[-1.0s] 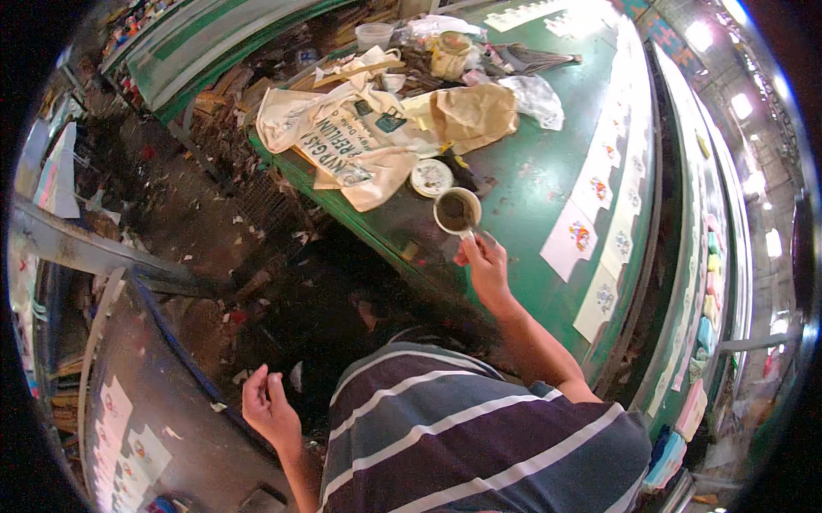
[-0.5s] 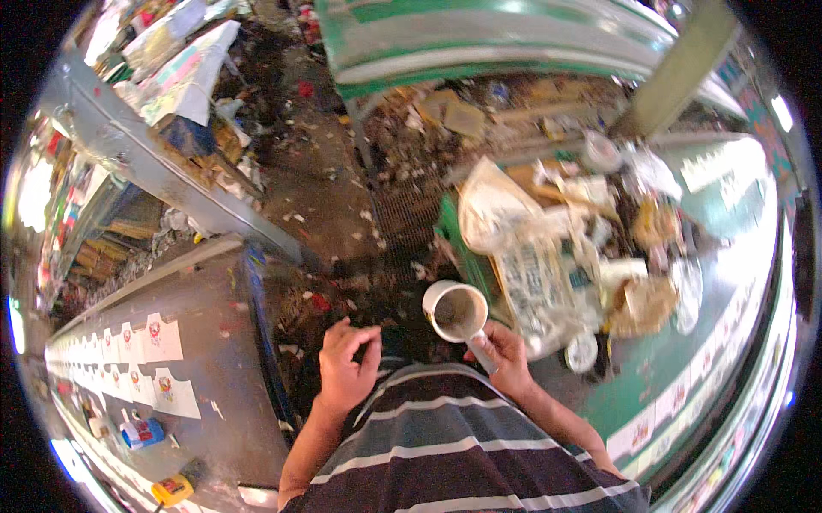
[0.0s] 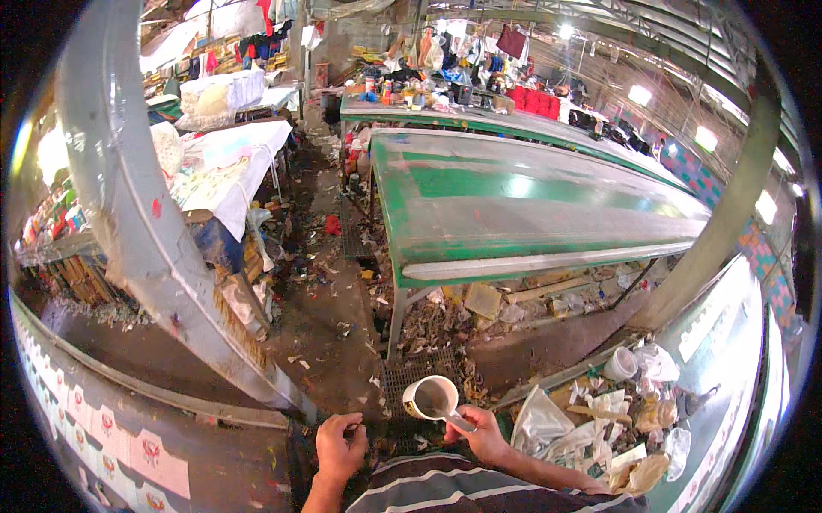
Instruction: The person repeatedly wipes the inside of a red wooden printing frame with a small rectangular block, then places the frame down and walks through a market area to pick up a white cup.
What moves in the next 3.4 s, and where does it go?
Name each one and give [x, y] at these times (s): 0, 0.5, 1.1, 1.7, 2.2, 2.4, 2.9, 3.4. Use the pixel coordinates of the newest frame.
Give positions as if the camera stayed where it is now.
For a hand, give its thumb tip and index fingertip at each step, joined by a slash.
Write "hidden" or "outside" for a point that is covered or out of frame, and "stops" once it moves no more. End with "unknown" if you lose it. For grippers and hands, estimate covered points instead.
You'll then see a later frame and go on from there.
white mug: [430, 399] [429, 296] [374, 243] [320, 197] [313, 160] [302, 150] [305, 112] [296, 117]
metal spoon: [455, 419] [455, 313] [397, 254] [335, 197] [323, 155] [326, 138] [353, 125] [347, 113]
left hand: [362, 428]/[359, 417] [348, 311]/[346, 298] [379, 256]/[370, 218] [324, 209]/[317, 185] [317, 167]/[309, 151] [311, 154]/[299, 143] [311, 117]/[300, 106] [290, 113]/[296, 117]
right hand: [448, 418]/[447, 426] [447, 314]/[444, 323] [390, 256]/[388, 261] [332, 204]/[338, 192] [333, 158]/[328, 153] [339, 140]/[335, 136] [360, 124]/[359, 126] [353, 113]/[352, 114]

